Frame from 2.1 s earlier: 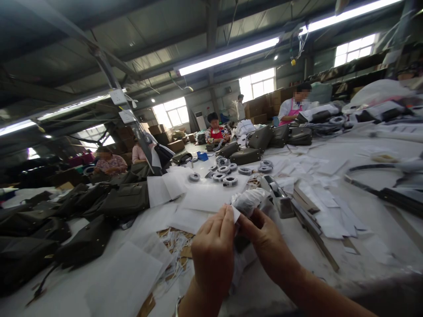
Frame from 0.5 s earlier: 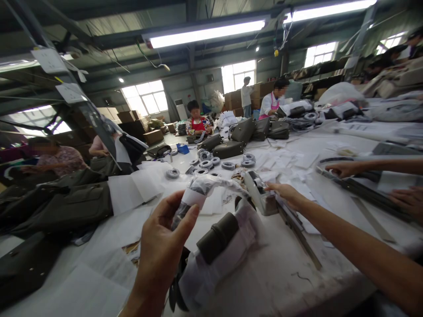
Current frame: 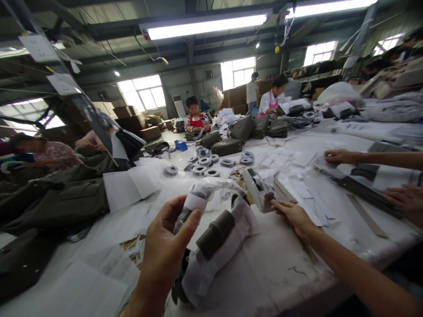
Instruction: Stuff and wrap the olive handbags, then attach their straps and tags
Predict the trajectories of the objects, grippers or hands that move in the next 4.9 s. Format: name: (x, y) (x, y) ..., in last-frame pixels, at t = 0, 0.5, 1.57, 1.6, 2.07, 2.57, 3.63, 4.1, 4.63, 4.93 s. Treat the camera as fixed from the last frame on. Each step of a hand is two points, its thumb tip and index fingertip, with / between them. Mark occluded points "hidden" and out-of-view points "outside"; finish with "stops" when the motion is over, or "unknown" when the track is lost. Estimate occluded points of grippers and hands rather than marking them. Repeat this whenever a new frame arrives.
olive handbag wrapped in white foam: (213, 245) (214, 258) (218, 272) (218, 272) (215, 275) (220, 280) hidden hidden (247, 274) (265, 316)
coiled strap in plastic wrap: (193, 207) (196, 209) (208, 219) (209, 219) (208, 219) (210, 222) (245, 204) stops
brown hang tag with string: hidden hidden hidden hidden hidden hidden hidden (162, 261) (165, 258) (229, 309)
left hand: (199, 209)/(187, 197) (202, 215)/(192, 200) (216, 237)/(205, 218) (217, 237)/(205, 219) (217, 237)/(204, 218) (216, 235)/(205, 217) (166, 254)/(169, 249) (165, 240)/(161, 246) (141, 207)/(141, 207) (194, 205)/(191, 202)
right hand: (271, 201)/(270, 203) (275, 204)/(275, 205) (227, 230)/(223, 237) (227, 230)/(223, 234) (224, 226)/(215, 222) (223, 228)/(210, 222) unknown

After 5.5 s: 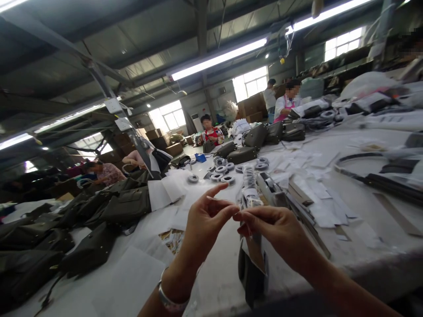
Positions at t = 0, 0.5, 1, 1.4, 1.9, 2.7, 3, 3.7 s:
olive handbag wrapped in white foam: (252, 255) (252, 255) (253, 250) (255, 249) (253, 249) (254, 251) (254, 250) (348, 139)
brown hang tag with string: (255, 251) (303, 259) (280, 261) (280, 259) (271, 270) hidden hidden (256, 268)
left hand: (239, 206)/(227, 185) (238, 217)/(239, 213) (258, 231)/(257, 231) (235, 227)/(240, 235) (235, 229)/(237, 217) (241, 226)/(240, 211) (241, 230)/(240, 216) (257, 253)/(255, 235)
right hand: (239, 215)/(235, 220) (277, 219)/(278, 227) (255, 226)/(250, 228) (265, 245)/(255, 227) (276, 286)/(263, 245) (269, 256)/(255, 232) (276, 247)/(272, 243) (258, 246)/(251, 210)

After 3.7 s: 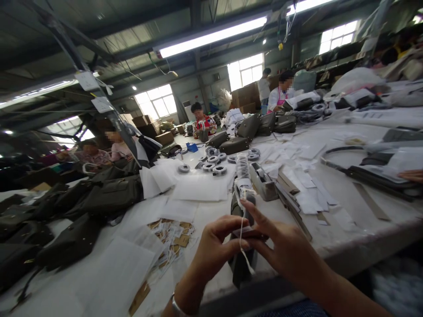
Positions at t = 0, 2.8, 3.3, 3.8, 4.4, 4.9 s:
olive handbag with gold clasp: (234, 145) (234, 145) (233, 144) (233, 130) (220, 205) (223, 230)
right hand: (250, 235)/(245, 200) (236, 151)/(234, 142) (232, 145)/(233, 144) (241, 123)/(244, 124) (234, 222)/(221, 206) (261, 232)/(247, 224)

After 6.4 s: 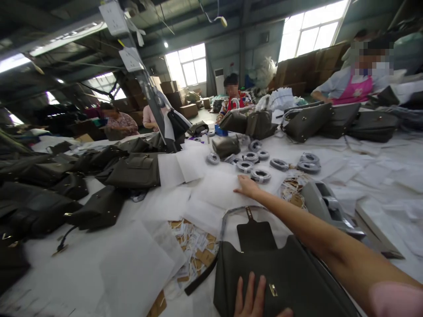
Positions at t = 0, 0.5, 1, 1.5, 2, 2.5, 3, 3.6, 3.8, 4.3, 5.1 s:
olive handbag with gold clasp: (278, 282) (277, 282) (276, 283) (261, 274) (261, 272) (263, 268) stops
white foam sheet: (221, 189) (221, 187) (226, 183) (267, 277) (264, 280) (263, 274) (264, 273) (267, 276) stops
right hand: (235, 189)/(236, 177) (235, 182)/(237, 177) (241, 181)/(237, 177) outside outside/(265, 281) outside/(266, 278) (291, 302)/(275, 283) (292, 306)/(276, 299) (291, 304)/(279, 301) (299, 299)/(276, 290) (297, 301)/(273, 274)

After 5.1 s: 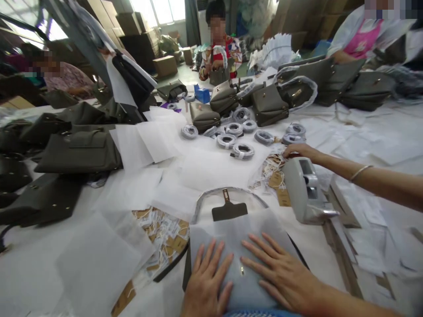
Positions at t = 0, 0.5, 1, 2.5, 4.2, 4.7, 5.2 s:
olive handbag with gold clasp: (238, 255) (238, 255) (236, 250) (242, 264) hidden (236, 256) (241, 254)
white foam sheet: (239, 255) (235, 233) (234, 241) (254, 280) (264, 262) stops
white foam sheet: (99, 269) (99, 269) (99, 269) (99, 269) (99, 269) (114, 252) (94, 284)
left hand: (229, 279)/(232, 255) (225, 241)/(223, 227) (225, 241)/(218, 244) (241, 300)/(244, 265) unknown
right hand: (262, 281)/(243, 260) (253, 239)/(245, 225) (248, 236)/(255, 237) (237, 226)/(225, 217) (125, 276)/(126, 231) (140, 226)/(144, 216) (117, 266)/(114, 244)

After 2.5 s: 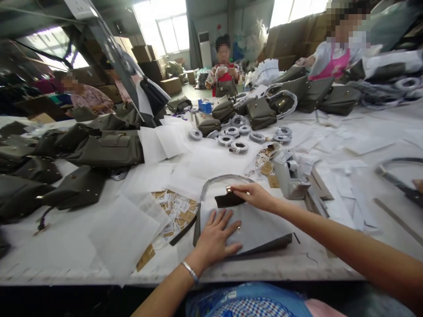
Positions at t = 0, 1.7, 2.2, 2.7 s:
white foam sheet: (248, 229) (255, 216) stops
white foam sheet: (124, 236) (124, 236) (136, 225) (120, 249)
right hand: (234, 192)/(225, 189) (149, 235)/(149, 202) (160, 198)/(162, 194) (144, 226)/(141, 211)

